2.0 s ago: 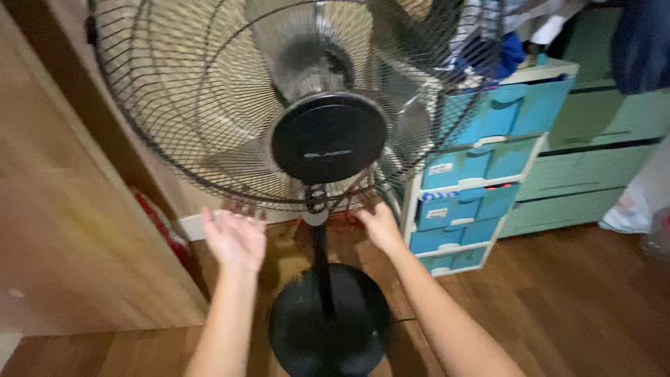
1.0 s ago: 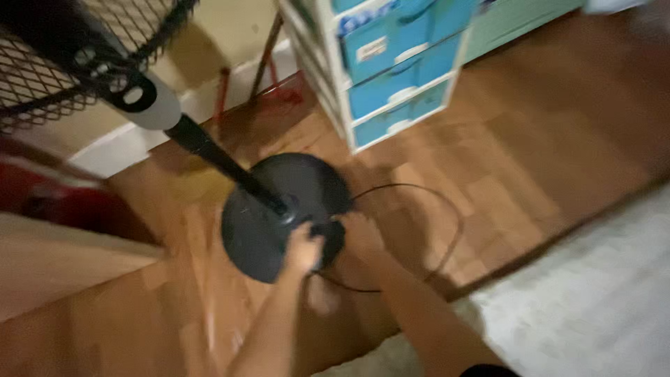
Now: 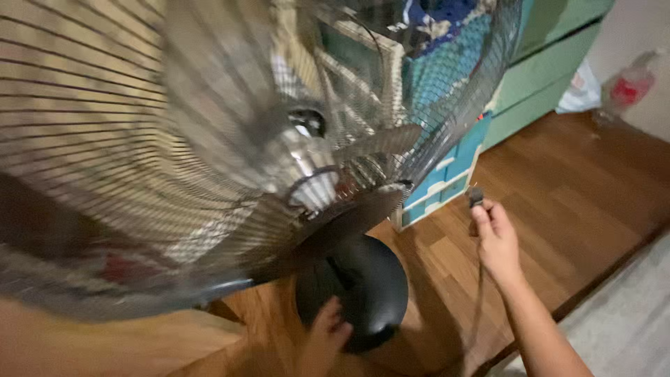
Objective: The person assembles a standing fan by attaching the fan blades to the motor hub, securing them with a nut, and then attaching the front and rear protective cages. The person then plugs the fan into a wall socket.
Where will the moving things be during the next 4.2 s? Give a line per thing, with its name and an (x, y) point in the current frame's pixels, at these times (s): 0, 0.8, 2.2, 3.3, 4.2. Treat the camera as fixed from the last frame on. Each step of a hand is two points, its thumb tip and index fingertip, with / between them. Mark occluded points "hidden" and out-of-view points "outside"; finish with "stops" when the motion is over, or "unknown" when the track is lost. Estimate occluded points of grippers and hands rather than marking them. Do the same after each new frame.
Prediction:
black power plug with cord: (475, 197) outside hidden hidden hidden
left hand: (347, 321)/(335, 299) (173, 357)/(174, 332) unknown
right hand: (477, 213)/(473, 211) (148, 360)/(132, 362) unknown

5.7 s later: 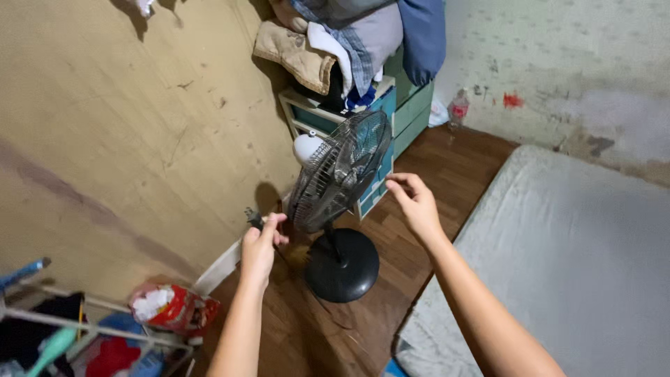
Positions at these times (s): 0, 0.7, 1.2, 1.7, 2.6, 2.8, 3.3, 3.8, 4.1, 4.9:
black power plug with cord: (254, 218) (271, 244) (266, 242) (267, 198) (279, 186) (314, 202) (295, 279) (295, 275) (292, 269) hidden
left hand: (271, 215)/(285, 218) (283, 237)/(282, 227) (282, 235)/(284, 223) (283, 196)/(281, 178) (292, 192)/(276, 169) (312, 195)/(312, 187) (306, 271)/(294, 272) (306, 266)/(296, 263) (305, 258)/(296, 257) (306, 230)/(295, 233)
right hand: (389, 184)/(388, 178) (397, 160)/(397, 139) (390, 167)/(389, 142) (297, 225)/(284, 215) (295, 197)/(298, 189) (324, 212)/(326, 205) (440, 200)/(438, 199) (422, 177)/(419, 166) (413, 168)/(409, 155) (410, 158)/(406, 144)

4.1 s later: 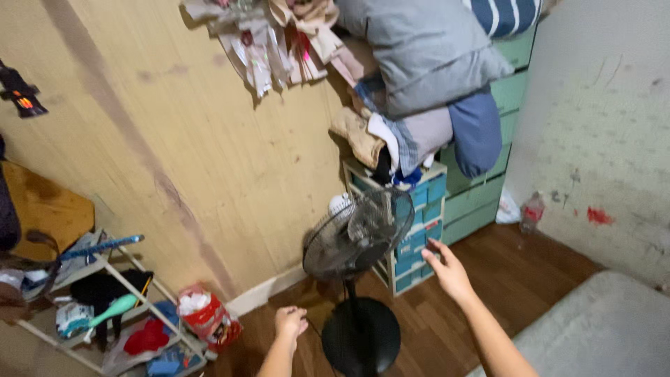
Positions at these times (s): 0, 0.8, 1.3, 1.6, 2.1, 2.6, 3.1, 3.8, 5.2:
black power plug with cord: (292, 312) hidden hidden (301, 277) (297, 276) (295, 278) (299, 276) (301, 274) (286, 271)
left hand: (307, 306)/(300, 302) (312, 278)/(303, 278) (306, 271)/(307, 270) (300, 267)/(302, 263) (291, 266)/(297, 267) (285, 264)/(298, 266) (288, 262)/(303, 264) (289, 260)/(305, 262) (296, 268)/(292, 265)
right hand: (425, 253)/(428, 241) (423, 243)/(426, 230) (423, 238)/(425, 226) (420, 235)/(423, 222) (419, 234)/(422, 221) (403, 238)/(404, 226) (405, 242)/(405, 229) unknown

